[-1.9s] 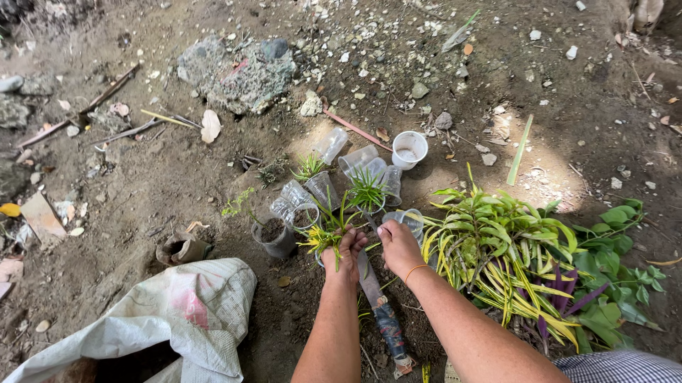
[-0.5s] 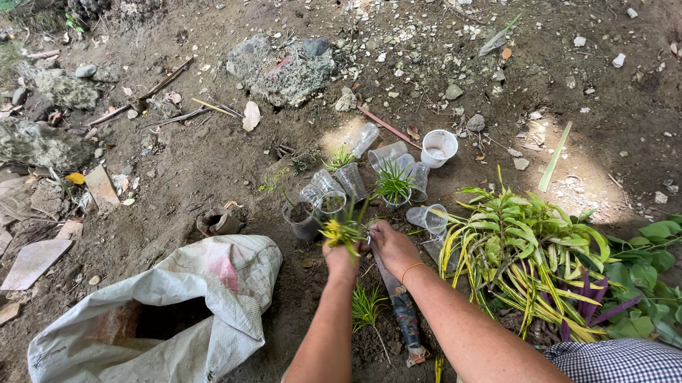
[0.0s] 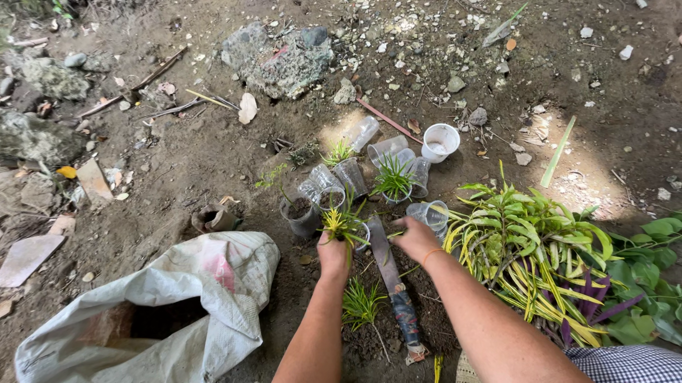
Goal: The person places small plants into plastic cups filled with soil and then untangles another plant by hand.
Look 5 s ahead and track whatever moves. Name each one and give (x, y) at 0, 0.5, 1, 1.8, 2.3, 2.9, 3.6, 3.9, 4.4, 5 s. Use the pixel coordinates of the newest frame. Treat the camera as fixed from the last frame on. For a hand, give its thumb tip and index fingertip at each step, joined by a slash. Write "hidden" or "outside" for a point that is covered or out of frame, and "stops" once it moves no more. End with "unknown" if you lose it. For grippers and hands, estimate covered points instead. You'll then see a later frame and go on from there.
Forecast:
yellow-green plant cutting: (339, 223) (362, 220) (359, 224) (362, 219) (348, 222) (353, 239) (355, 245) (360, 245) (362, 248) (363, 238)
left hand: (344, 229)/(347, 227) (355, 241)/(351, 233) (348, 246)/(343, 241) (348, 250)/(336, 235) (352, 246)/(350, 237) (346, 240)/(356, 242) (342, 246)/(353, 250) (350, 247)/(350, 245) (342, 245)/(349, 241) (350, 244)/(351, 242)
right hand: (391, 241)/(397, 225) (357, 237)/(361, 232) (359, 237)/(362, 237) (366, 236)/(368, 229) (350, 236)/(359, 228) (365, 237)/(363, 231) (363, 232)/(366, 240) (366, 234)/(366, 230) (363, 230)/(362, 240) (368, 218)/(363, 225)

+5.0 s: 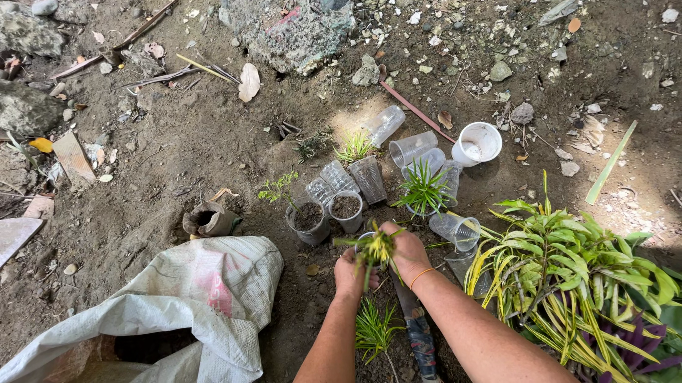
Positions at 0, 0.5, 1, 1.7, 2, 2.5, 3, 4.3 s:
yellow-green plant cutting: (377, 248) (347, 220) (350, 223) (340, 240) (336, 245) (344, 243) (342, 244) (350, 244)
large knife with wrapped handle: (415, 316) (415, 316) (415, 316) (415, 320) (429, 297) (445, 271) (466, 247) (428, 260)
left hand: (363, 253)/(363, 249) (378, 257)/(368, 240) (360, 242)/(357, 234) (356, 255)/(352, 250) (359, 258)/(354, 255) (363, 259)/(360, 256) stops
right hand: (385, 226)/(379, 234) (368, 238)/(372, 235) (394, 246)/(397, 238) (406, 332)/(421, 314) (421, 302)/(422, 263) (436, 278)/(431, 252) (446, 239)/(452, 228) (402, 255)/(413, 228)

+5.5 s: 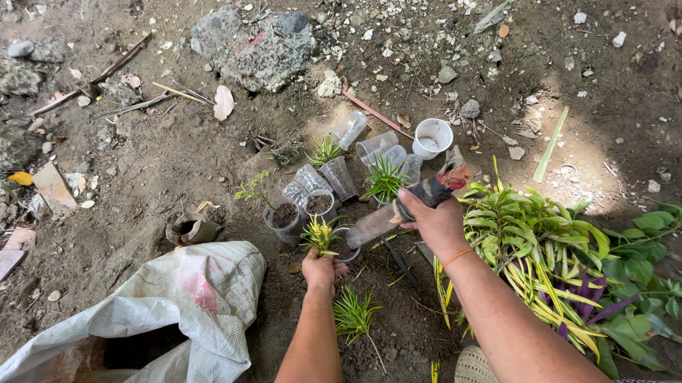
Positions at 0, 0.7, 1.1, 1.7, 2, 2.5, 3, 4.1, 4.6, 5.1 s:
large knife with wrapped handle: (403, 210) (399, 213) (367, 231) (370, 218) (370, 218) (386, 219) (390, 209) (365, 225) stops
right hand: (400, 192)/(403, 194) (398, 194)/(400, 196) (345, 241)/(357, 230) (354, 221)/(363, 211) (360, 219)/(370, 213) (374, 224)/(379, 214) (380, 201)/(390, 198) (348, 229)/(358, 219) (350, 229)/(358, 216) (346, 235)/(354, 219)

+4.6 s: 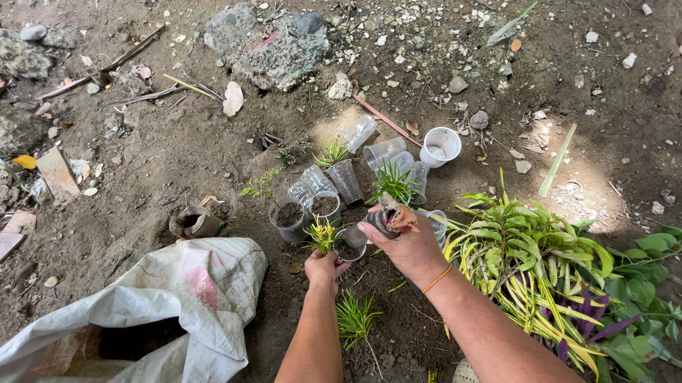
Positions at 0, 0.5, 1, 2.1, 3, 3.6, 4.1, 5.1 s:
yellow-green plant cutting: (323, 236) (321, 237) (324, 236) (320, 238) (318, 241) (314, 228) (321, 236) (334, 245)
large knife with wrapped handle: (378, 223) (374, 225) (382, 219) (410, 218) (401, 217) (385, 219) (393, 220) (397, 269)
left hand: (335, 251)/(333, 249) (333, 254)/(324, 251) (335, 255)/(333, 251) (334, 254)/(331, 251) (332, 256)/(327, 252) (324, 248)/(321, 247) (337, 237)/(336, 233) (344, 244)/(326, 229)
right hand: (360, 228)/(369, 216) (356, 234)/(365, 219) (367, 219)/(379, 216) (411, 199)/(412, 204) (396, 207)/(401, 207) (374, 217)/(383, 208) (381, 221)/(389, 211) (390, 274)/(387, 258)

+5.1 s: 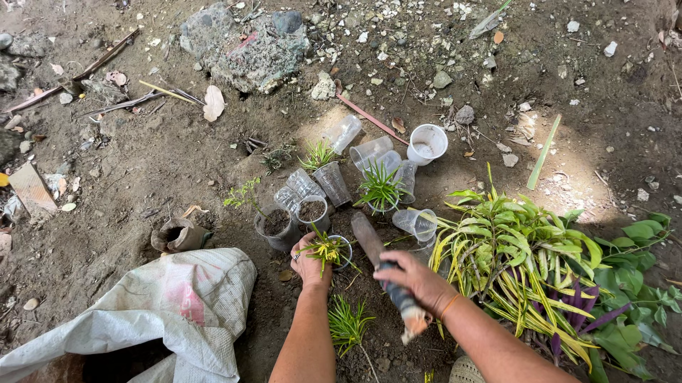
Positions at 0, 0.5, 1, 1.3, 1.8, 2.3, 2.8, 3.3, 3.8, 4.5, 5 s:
yellow-green plant cutting: (325, 250) (325, 253) (339, 244) (339, 261) (344, 252) (337, 239) (328, 237) (336, 243) (335, 224) (334, 236) (332, 236)
clear plastic cup of soil: (337, 253) (335, 253) (338, 259) (342, 251) (349, 239) (348, 242) (341, 239) (349, 239) (340, 239) (339, 234) (346, 250)
large knife with wrapped handle: (389, 272) (388, 298) stops
left hand: (335, 248)/(316, 234) (332, 252)/(316, 247) (328, 259)/(311, 251) (328, 254)/(332, 246) (336, 242)/(344, 234) (331, 242)/(341, 243) (316, 237)/(331, 243) (323, 237)/(328, 229) (356, 256)/(327, 225) (342, 249)/(315, 220) (357, 280)/(344, 245)
right hand: (382, 279)/(379, 261) (368, 268)/(358, 255) (349, 252)/(345, 237) (348, 258)/(343, 246) (349, 246)/(348, 240) (369, 236)/(355, 220) (356, 228)/(349, 230) (355, 234)/(346, 229) (348, 233)/(342, 228) (343, 237)/(350, 213) (351, 236)/(348, 227)

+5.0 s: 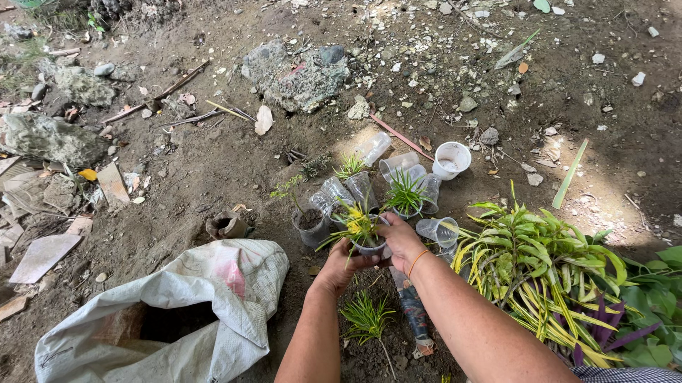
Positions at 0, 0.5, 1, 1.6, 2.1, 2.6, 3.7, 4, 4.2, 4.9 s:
yellow-green plant cutting: (357, 226) (348, 248) (363, 238) (363, 213) (372, 205) (441, 177) (450, 192) (457, 189) stops
clear plastic cup of soil: (369, 237) (360, 246) (370, 246) (375, 215) (384, 207) (455, 178) (462, 192) (468, 190) stops
plastic cup with spiky green plant: (405, 197) (405, 197) (405, 197) (406, 201) (407, 201) (492, 164) (499, 176) stops
left hand: (377, 261)/(367, 235) (346, 254)/(356, 250) (359, 251)/(357, 246) (364, 227)/(366, 218) (370, 218)/(371, 213) (438, 188)/(443, 181) (447, 205)/(450, 204) (426, 203)/(428, 194) (402, 194)/(403, 184) (362, 190)/(351, 174)
right hand: (373, 226)/(371, 220) (366, 245)/(363, 235) (380, 251)/(373, 245) (410, 222)/(416, 218) (425, 210)/(424, 205) (507, 178)/(503, 179) (503, 193)/(498, 195) (501, 199)/(500, 202) (500, 203)/(509, 206) (510, 203)/(531, 197)

